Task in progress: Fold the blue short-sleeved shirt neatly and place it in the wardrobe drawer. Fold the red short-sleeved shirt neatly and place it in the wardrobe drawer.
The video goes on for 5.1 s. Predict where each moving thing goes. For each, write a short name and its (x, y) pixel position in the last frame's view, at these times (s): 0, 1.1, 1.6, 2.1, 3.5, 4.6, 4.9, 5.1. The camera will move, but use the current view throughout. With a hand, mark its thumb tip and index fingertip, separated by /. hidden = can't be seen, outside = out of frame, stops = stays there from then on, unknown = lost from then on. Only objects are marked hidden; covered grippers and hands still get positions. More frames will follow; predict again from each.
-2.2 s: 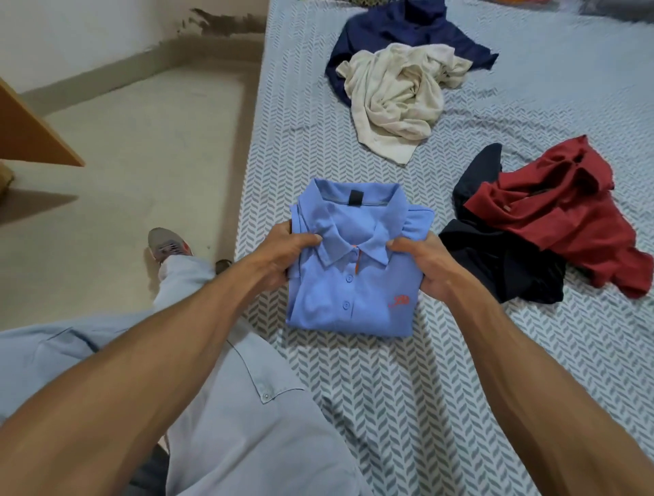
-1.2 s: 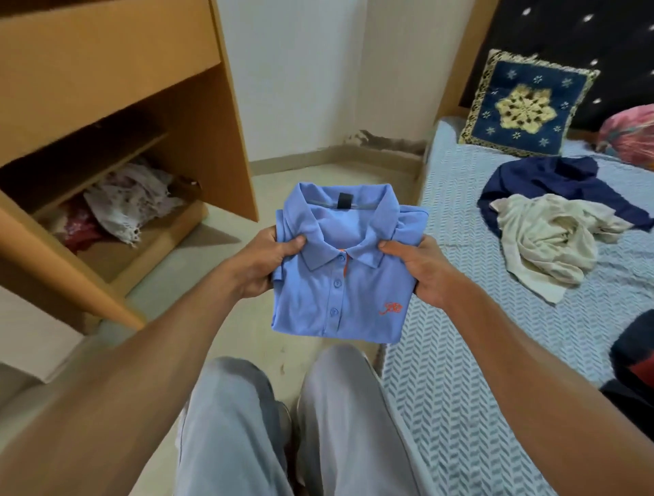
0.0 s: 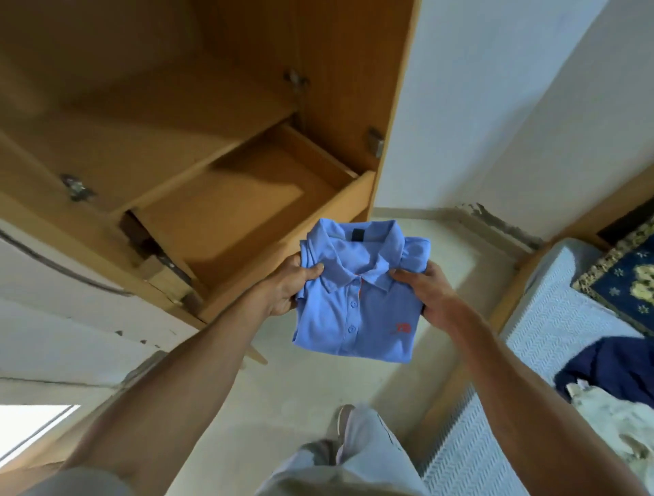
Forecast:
light blue polo shirt: (359, 294) (233, 237) (233, 248) (236, 250) (241, 241) (241, 241) hidden hidden
left hand: (326, 265)/(330, 261) (198, 226)/(184, 232) (208, 252)/(179, 255) (217, 271)/(195, 271) (250, 231)/(241, 216) (453, 359)/(466, 345) (486, 454)/(498, 442) (468, 493)/(482, 476)
right hand: (389, 273)/(391, 266) (239, 206)/(235, 201) (233, 226)/(231, 217) (269, 246)/(260, 223) (291, 213)/(282, 205) (522, 442)/(536, 428) outside outside

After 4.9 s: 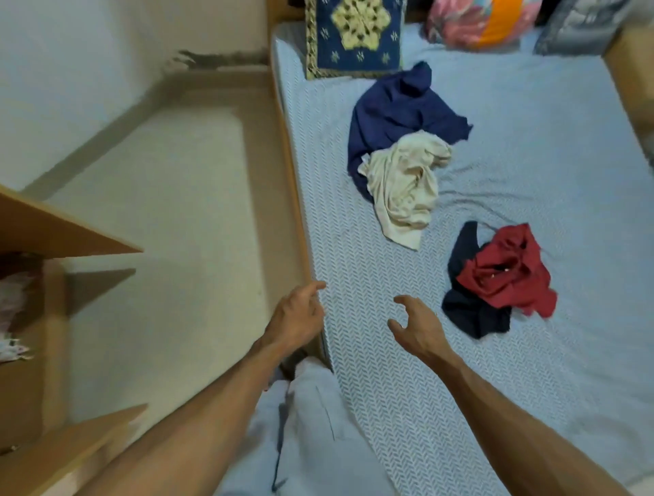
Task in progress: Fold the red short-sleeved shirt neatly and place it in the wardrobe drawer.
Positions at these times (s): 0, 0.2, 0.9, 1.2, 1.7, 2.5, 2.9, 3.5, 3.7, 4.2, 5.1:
red polo shirt: (509, 271) (509, 271) (509, 271) (509, 271) (509, 271) (496, 297) (511, 305) (481, 263) (481, 252) (451, 267) (443, 283)
left hand: (321, 309)/(324, 287) (347, 326)/(348, 301) (349, 333)/(356, 308) (376, 363)/(374, 353) (430, 357)/(426, 335) (476, 357)/(480, 347) (483, 332)/(483, 332) (496, 351)/(503, 339) (485, 335)/(501, 346) (533, 365)/(540, 373) (486, 364)/(491, 352)
right hand: (389, 323)/(396, 302) (391, 332)/(400, 310) (377, 345)/(396, 306) (403, 350)/(407, 329) (491, 315)/(498, 297) (490, 357)/(490, 366) (472, 361)/(485, 319) outside outside outside outside

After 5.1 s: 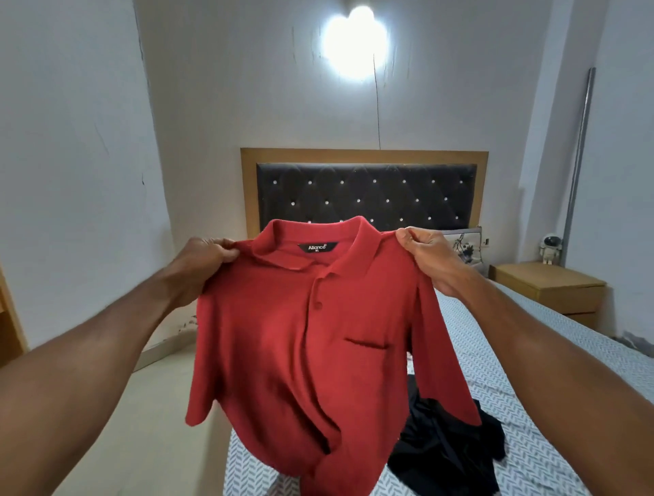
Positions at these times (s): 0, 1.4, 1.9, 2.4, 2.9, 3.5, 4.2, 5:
red polo shirt: (322, 353) (329, 305) (337, 455) (344, 479) (346, 478) outside (335, 491) (335, 486)
left hand: (244, 258)/(250, 255) (252, 316)/(262, 313) outside outside outside outside outside outside
right hand: (396, 230)/(390, 247) (405, 313)/(387, 299) outside outside outside outside outside outside

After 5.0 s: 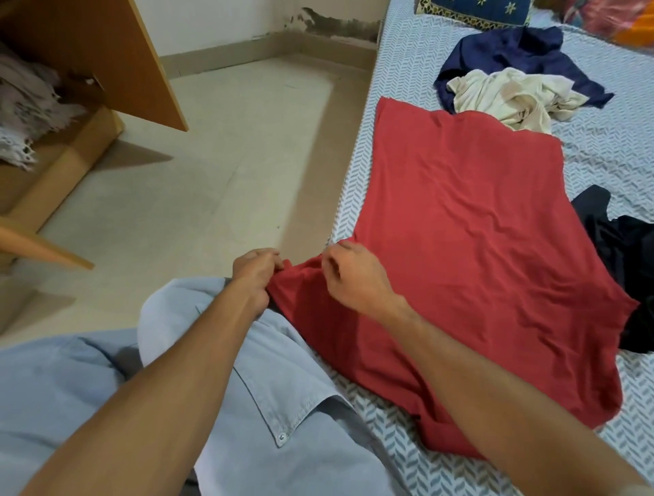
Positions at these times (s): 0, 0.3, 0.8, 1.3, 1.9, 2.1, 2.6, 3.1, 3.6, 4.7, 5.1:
red polo shirt: (480, 266) (465, 258) (479, 263) (444, 249) (435, 233) (434, 234) (446, 247) (446, 247) (465, 264) (484, 276) (492, 278)
left hand: (282, 271)/(284, 253) (258, 274)/(258, 249) (302, 258)/(306, 244) (374, 202)/(362, 202) (364, 195)/(362, 198) (359, 196)/(358, 199) (400, 208)/(408, 189) (488, 273)/(484, 263) (549, 399)/(531, 370) (546, 419)/(549, 422) (552, 422)/(559, 425)
right hand: (328, 263)/(326, 264) (311, 256)/(321, 250) (354, 209)/(347, 198) (389, 126)/(386, 132) (393, 97)/(391, 98) (390, 104)/(387, 104) (471, 156)/(471, 150) (621, 354)/(648, 365) (636, 368)/(650, 382) outside (633, 361)/(639, 364)

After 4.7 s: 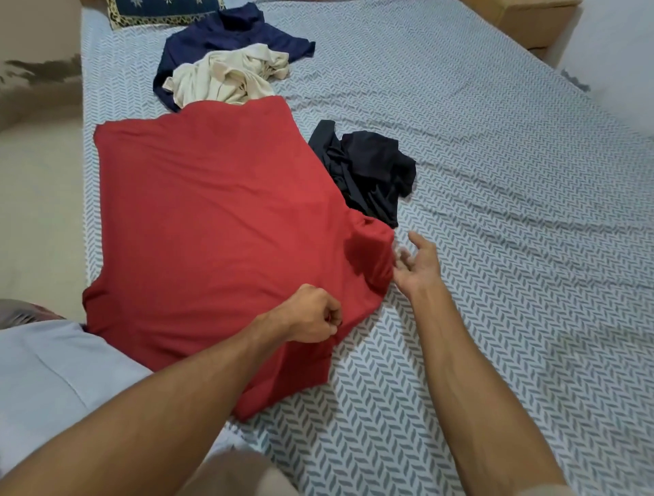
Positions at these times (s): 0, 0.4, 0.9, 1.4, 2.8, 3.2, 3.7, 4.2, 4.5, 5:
red polo shirt: (230, 245) (231, 244) (237, 241) (236, 236) (258, 216) (248, 238) (248, 238) (236, 239) (231, 241) (245, 250)
black garment: (366, 172) (366, 172) (366, 172) (366, 172) (375, 187) (376, 171) (375, 163) stops
left hand: (328, 328)/(330, 329) (331, 327)/(332, 327) (337, 325)/(335, 325) (318, 273)/(321, 276) (283, 121)/(285, 100) (197, 230)/(200, 209) (90, 337)/(87, 335) (91, 376)/(93, 371) (32, 378)/(34, 363) (145, 255)/(134, 236)
right hand: (401, 236)/(408, 238) (366, 244)/(371, 243) (407, 222)/(418, 224) (347, 178)/(346, 177) (326, 149)/(345, 173) (328, 147)/(340, 170) (132, 309)/(128, 290) (83, 386)/(94, 350) (83, 378)/(92, 348) (145, 340)/(147, 327)

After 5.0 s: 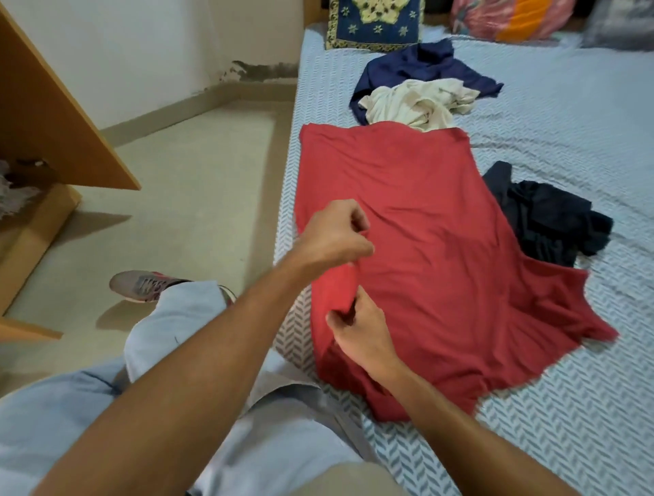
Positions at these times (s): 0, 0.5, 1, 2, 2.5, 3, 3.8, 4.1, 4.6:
red polo shirt: (414, 266) (421, 262) (417, 262) (420, 267) (419, 244) (436, 260) (430, 268) (433, 272) (437, 278)
left hand: (368, 248)/(367, 231) (375, 291)/(371, 275) (356, 355)/(358, 335) (338, 214)/(339, 214) (326, 129)/(315, 130) (381, 133)/(379, 140) (384, 283)/(360, 293) (383, 353)/(358, 350) (349, 380)/(336, 364)
right hand: (329, 316)/(336, 305) (375, 318)/(389, 331) (432, 279)/(442, 282) (367, 234)/(376, 232) (366, 223)/(372, 224) (389, 228)/(401, 223) (411, 244)/(426, 247) (429, 275)/(441, 264) (460, 315)/(463, 297)

